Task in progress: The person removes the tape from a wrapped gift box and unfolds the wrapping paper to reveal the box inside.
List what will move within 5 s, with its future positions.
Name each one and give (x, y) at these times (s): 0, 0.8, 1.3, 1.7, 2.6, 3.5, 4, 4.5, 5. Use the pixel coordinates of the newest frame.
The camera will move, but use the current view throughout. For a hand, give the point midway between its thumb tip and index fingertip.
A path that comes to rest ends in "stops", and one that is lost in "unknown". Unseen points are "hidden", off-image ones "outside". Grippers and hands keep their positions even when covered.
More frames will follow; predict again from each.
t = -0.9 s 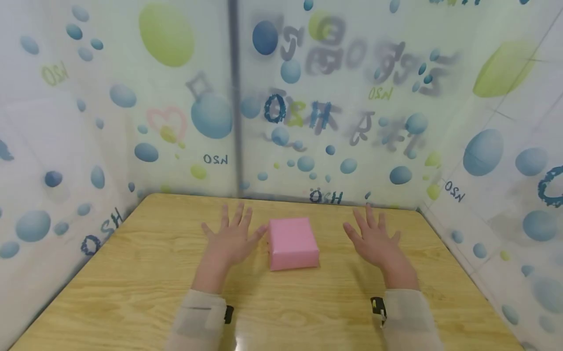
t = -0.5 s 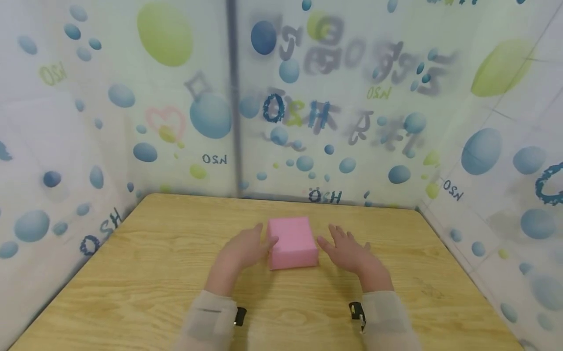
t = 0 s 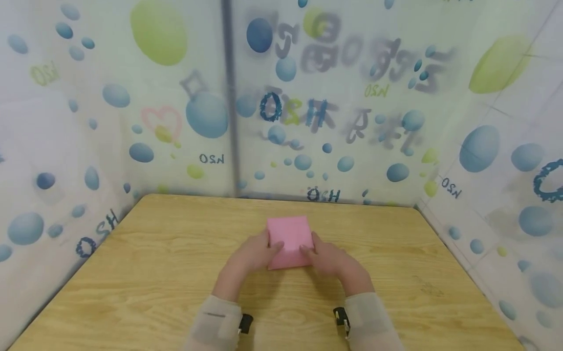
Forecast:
pink wrapped gift box: (289, 242) (289, 242) (294, 221) (293, 215) (283, 213) (290, 213) (294, 212) (295, 220) (294, 263)
left hand: (273, 236) (268, 237) (262, 216) (260, 205) (271, 198) (263, 193) (270, 200) (270, 206) (278, 253)
right hand: (303, 239) (301, 238) (307, 221) (305, 217) (299, 222) (296, 217) (309, 209) (305, 220) (301, 272)

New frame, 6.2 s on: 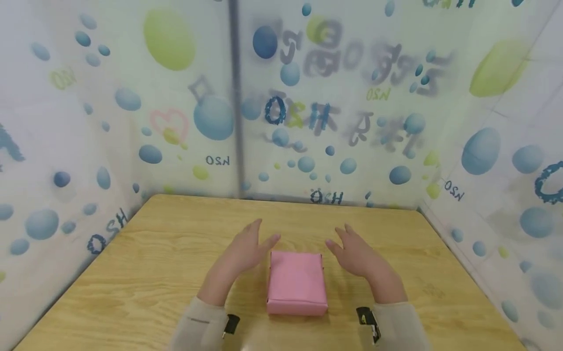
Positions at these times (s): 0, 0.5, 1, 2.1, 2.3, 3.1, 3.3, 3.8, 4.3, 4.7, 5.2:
pink wrapped gift box: (297, 283) (297, 283) (297, 283) (295, 277) (298, 275) (296, 260) stops
left hand: (263, 228) (264, 209) (263, 211) (278, 245) (281, 249) (280, 237) (284, 248) (281, 252) (277, 250) (272, 248) (265, 247)
right hand: (327, 236) (332, 209) unknown

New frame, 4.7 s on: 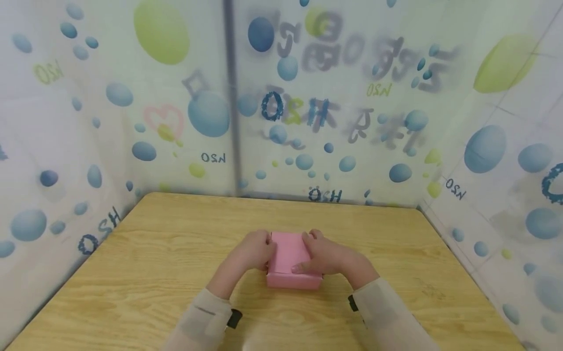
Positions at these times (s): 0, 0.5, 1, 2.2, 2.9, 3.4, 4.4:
left hand: (269, 249) (262, 248) (254, 251) (233, 248) (284, 237) (278, 242) (277, 246)

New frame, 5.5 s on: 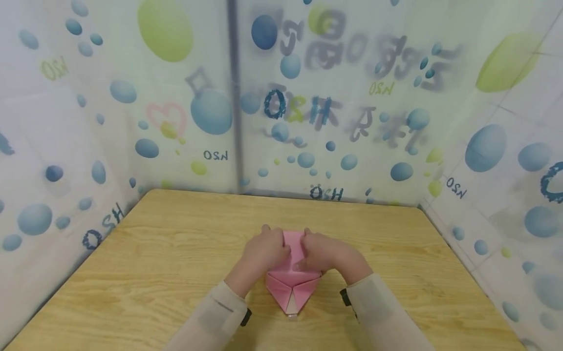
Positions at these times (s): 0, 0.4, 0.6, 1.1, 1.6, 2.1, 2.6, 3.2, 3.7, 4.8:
piece of clear tape: hidden hidden hidden hidden hidden (281, 245) (273, 244) (262, 241) hidden hidden
left hand: (279, 249) (281, 252) (281, 254) (280, 250) (276, 248) (269, 247) (261, 248) (251, 245) (247, 250) (240, 256)

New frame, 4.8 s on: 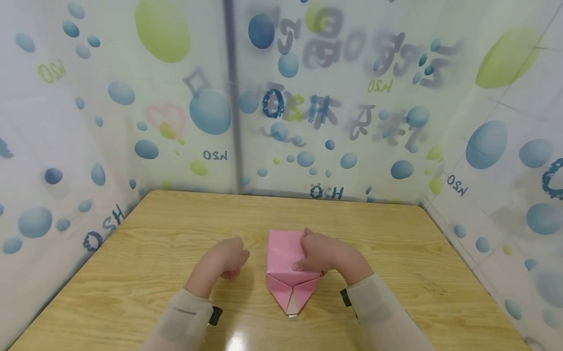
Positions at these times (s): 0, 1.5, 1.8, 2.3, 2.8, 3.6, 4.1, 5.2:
pink wrapped gift box: (292, 262) (294, 263) (292, 264) (285, 268) (275, 260) (293, 256) stops
left hand: (239, 256) (276, 237) (270, 242) (261, 245) (248, 248) (279, 248) stops
right hand: (292, 257) (293, 251) (291, 249) (279, 252) (258, 236) (282, 241) (287, 247) (288, 247)

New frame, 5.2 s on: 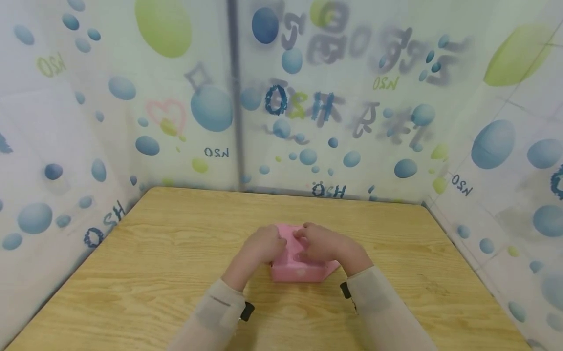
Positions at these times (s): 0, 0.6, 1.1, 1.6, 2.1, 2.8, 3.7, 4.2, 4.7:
pink wrapped gift box: (298, 254) (299, 254) (298, 254) (298, 254) (298, 255) (296, 254) (293, 223) (294, 227) (294, 236)
left hand: (278, 246) (268, 245) (263, 242) (255, 247) (236, 250) (257, 242) (274, 221) (276, 221) (279, 221)
right hand: (290, 246) (290, 246) (289, 247) (289, 247) (289, 247) (290, 244) (286, 216) (294, 211) (296, 219)

